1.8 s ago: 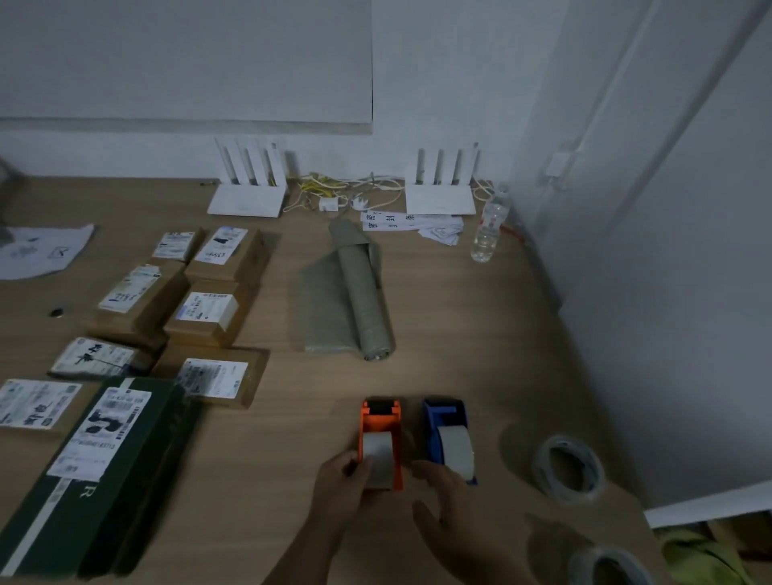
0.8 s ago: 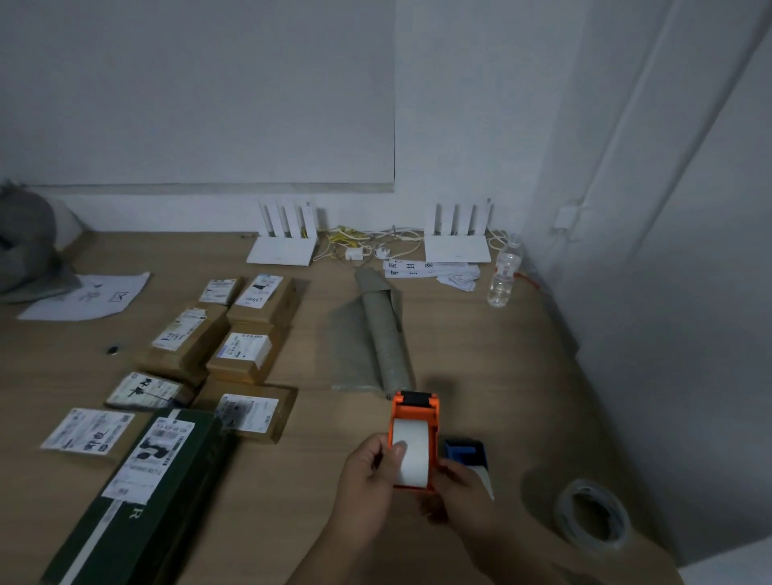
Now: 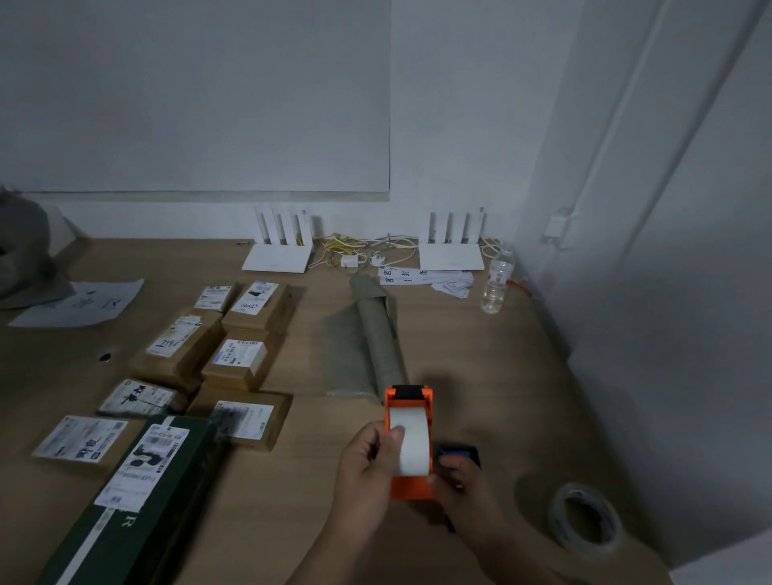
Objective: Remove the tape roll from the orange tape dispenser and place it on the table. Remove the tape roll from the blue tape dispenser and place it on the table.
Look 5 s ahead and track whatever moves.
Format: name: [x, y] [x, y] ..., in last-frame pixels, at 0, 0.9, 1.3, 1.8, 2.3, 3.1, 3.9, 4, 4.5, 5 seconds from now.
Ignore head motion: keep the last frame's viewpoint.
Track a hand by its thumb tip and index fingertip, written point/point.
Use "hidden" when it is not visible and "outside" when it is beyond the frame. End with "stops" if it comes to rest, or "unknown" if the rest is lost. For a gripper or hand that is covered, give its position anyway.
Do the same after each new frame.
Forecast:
orange tape dispenser: [410, 440] [413, 445] [409, 450] [409, 449] [408, 449] [409, 438] [402, 447] [400, 448] [397, 448] [391, 454]
white tape roll: [410, 440] [412, 440] [421, 441] [459, 431] [521, 427] [543, 395] [541, 402] stops
left hand: [396, 429]/[401, 456] [401, 427]/[414, 445] [400, 430]/[417, 439] [396, 430]/[410, 440] [393, 433]/[403, 448] [389, 434]/[399, 445] [380, 453]/[383, 462] [378, 454]/[383, 461] [377, 451]/[381, 460] [376, 464]/[386, 471]
right hand: [429, 485]/[430, 475] [423, 437]/[417, 434] [432, 434]/[426, 435] [471, 425]/[464, 428] [527, 430]/[530, 435] [536, 400]/[540, 403] [540, 409]/[537, 400] [540, 411]/[537, 402] [521, 407]/[522, 404] [420, 474]/[411, 473]

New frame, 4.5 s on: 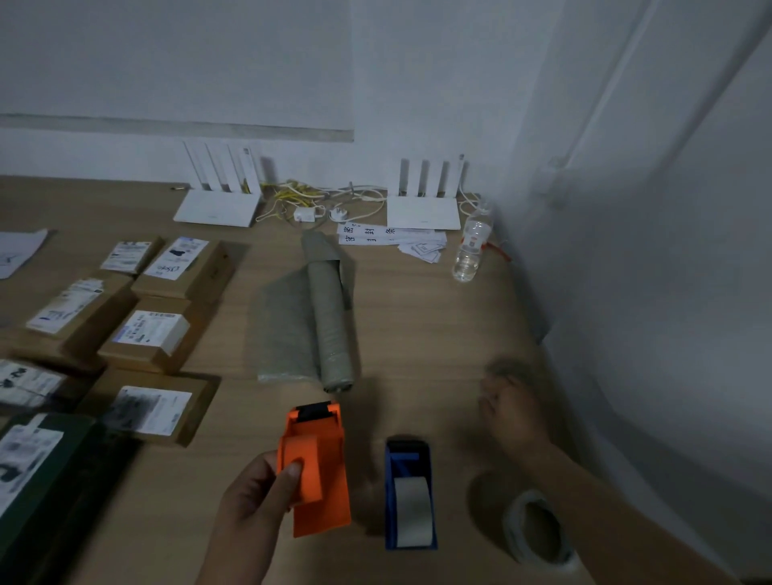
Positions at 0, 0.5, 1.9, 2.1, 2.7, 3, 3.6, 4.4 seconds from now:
orange tape dispenser: [316, 468] [267, 501] [260, 528] [262, 532] [272, 533] [295, 520] stops
left hand: [292, 469]/[296, 482] [291, 485]/[298, 499] [280, 541]/[290, 539] [286, 545]/[301, 532] [288, 556]/[298, 554] [271, 529]/[271, 505] [364, 505]/[372, 490] [395, 530]/[403, 505]
right hand: [482, 401]/[484, 397] [345, 498]/[333, 496] [331, 543]/[312, 551] [329, 546]/[318, 544] [334, 554]/[326, 564] [362, 570]/[360, 561] [449, 531]/[442, 515] [422, 531]/[410, 532]

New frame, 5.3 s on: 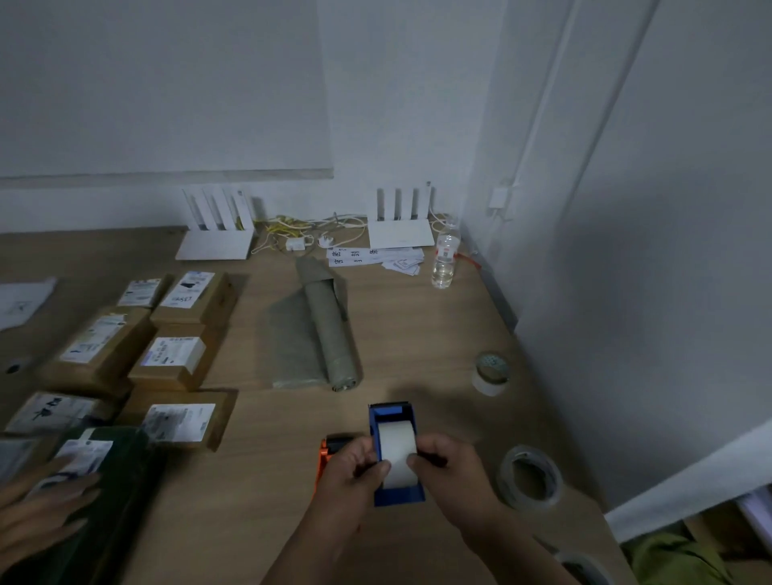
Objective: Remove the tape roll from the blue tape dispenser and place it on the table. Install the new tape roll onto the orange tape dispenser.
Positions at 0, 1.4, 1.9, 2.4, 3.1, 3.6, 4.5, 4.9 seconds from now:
blue tape dispenser: [394, 452] [395, 440] [393, 434] [394, 431] [397, 433] [394, 452] [408, 482] [407, 479]
white tape roll: [397, 454] [488, 415] [493, 409] [498, 405] stops
left hand: [382, 469]/[396, 448] [375, 454]/[391, 443] [374, 451]/[388, 448] [376, 452]/[386, 447] [380, 448]/[393, 435] [385, 469]/[397, 448] [398, 513]/[393, 486] [403, 509]/[394, 482]
right hand: [412, 461]/[402, 455] [496, 426]/[503, 428] [500, 419]/[484, 400] [501, 415]/[491, 400] [442, 431]/[438, 437] [422, 484]/[411, 479] [434, 512]/[431, 506] [437, 519]/[432, 503]

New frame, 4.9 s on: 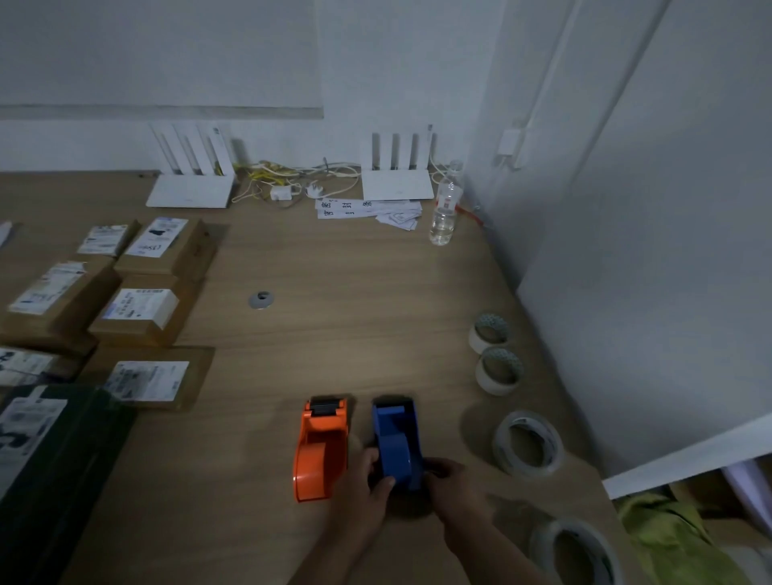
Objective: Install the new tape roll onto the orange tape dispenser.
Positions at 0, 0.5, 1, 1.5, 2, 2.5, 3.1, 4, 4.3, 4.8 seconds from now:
orange tape dispenser: [321, 449] [321, 449] [321, 449] [321, 449] [321, 449] [321, 449] [321, 449] [323, 446] [324, 448] [314, 399]
clear printed tape roll: [528, 444] [528, 444] [528, 444] [532, 442] [532, 440] [529, 438] [521, 422] [470, 397] [450, 408] [393, 403]
left hand: [392, 475]/[383, 446] [384, 472]/[368, 439] [400, 447]/[394, 405] [422, 457]/[424, 417] [411, 454]/[413, 422] [391, 453]/[395, 429] [385, 449]/[389, 425] [320, 473]/[310, 464] [311, 465]/[314, 466] [291, 423]/[304, 425]
right hand: [428, 484]/[423, 468] [423, 476]/[421, 473] [472, 464]/[466, 455] [528, 440]/[528, 442] [503, 455]/[511, 443] [494, 437]/[508, 445] [506, 423]/[519, 424] [463, 427]/[464, 421] [445, 438]/[444, 429] [393, 425]/[387, 410]

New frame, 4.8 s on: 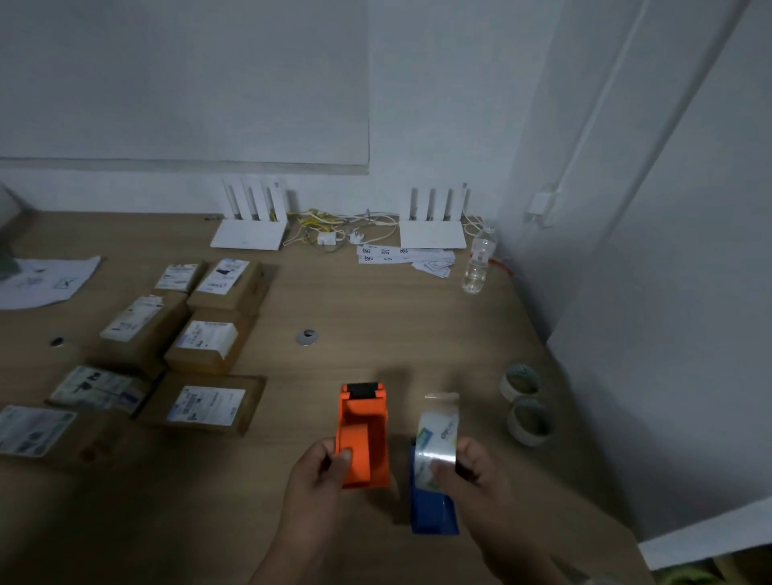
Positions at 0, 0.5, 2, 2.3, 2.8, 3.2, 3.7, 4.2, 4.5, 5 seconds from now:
orange tape dispenser: [363, 435] [373, 415] [383, 413] [387, 412] [387, 407] [379, 417] [381, 424] [385, 428] [389, 429] [386, 422]
clear printed tape roll: [437, 445] [408, 454] [402, 432] [401, 431] [391, 424] [376, 437] [380, 446] [385, 454] [387, 455] [385, 447]
left hand: [343, 456]/[356, 459] [356, 436]/[371, 435] [375, 437]/[387, 431] [381, 432]/[392, 435] [393, 441]/[391, 422] [378, 441]/[379, 422] [380, 445]/[387, 437] [382, 452]/[386, 445] [384, 455]/[391, 450] [418, 495]/[387, 441]
right hand: [437, 466]/[431, 452] [402, 471]/[405, 449] [409, 448]/[393, 425] [407, 449]/[395, 429] [397, 451]/[381, 442] [396, 393]/[395, 360] [393, 387]/[371, 373] [374, 403]/[371, 384] [381, 394]/[375, 393] [384, 376]/[376, 382]

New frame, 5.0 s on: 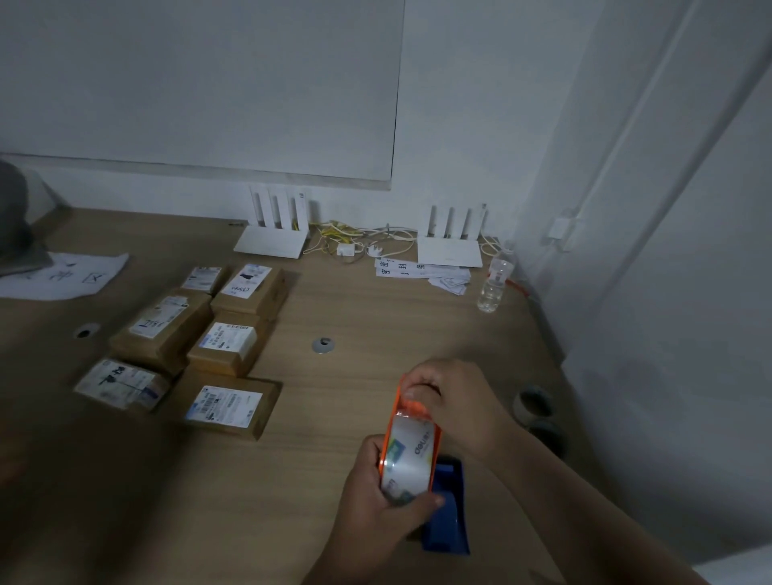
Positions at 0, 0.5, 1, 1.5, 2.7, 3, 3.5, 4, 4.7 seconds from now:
orange tape dispenser: [410, 434] [413, 433] [403, 428] [402, 434] [410, 430] [413, 424] [413, 432] [411, 439] [413, 417]
clear printed tape roll: [409, 458] [407, 455] [395, 445] [392, 456] [401, 467] [404, 465] [404, 474] [400, 480] [391, 452]
left hand: [441, 508]/[410, 453] [443, 512]/[416, 451] [427, 467]/[407, 454] [427, 501]/[402, 463] [446, 516]/[412, 468] [445, 518]/[420, 475] [435, 525]/[423, 492] [445, 530]/[419, 469] [436, 490]/[414, 451]
right hand: [411, 388]/[402, 394] [413, 366]/[407, 374] [413, 372]/[402, 381] [419, 338]/[414, 344] [431, 312]/[426, 314] [430, 319]/[424, 321] [415, 347]/[413, 348] [425, 351]/[424, 355] [445, 418]/[417, 414]

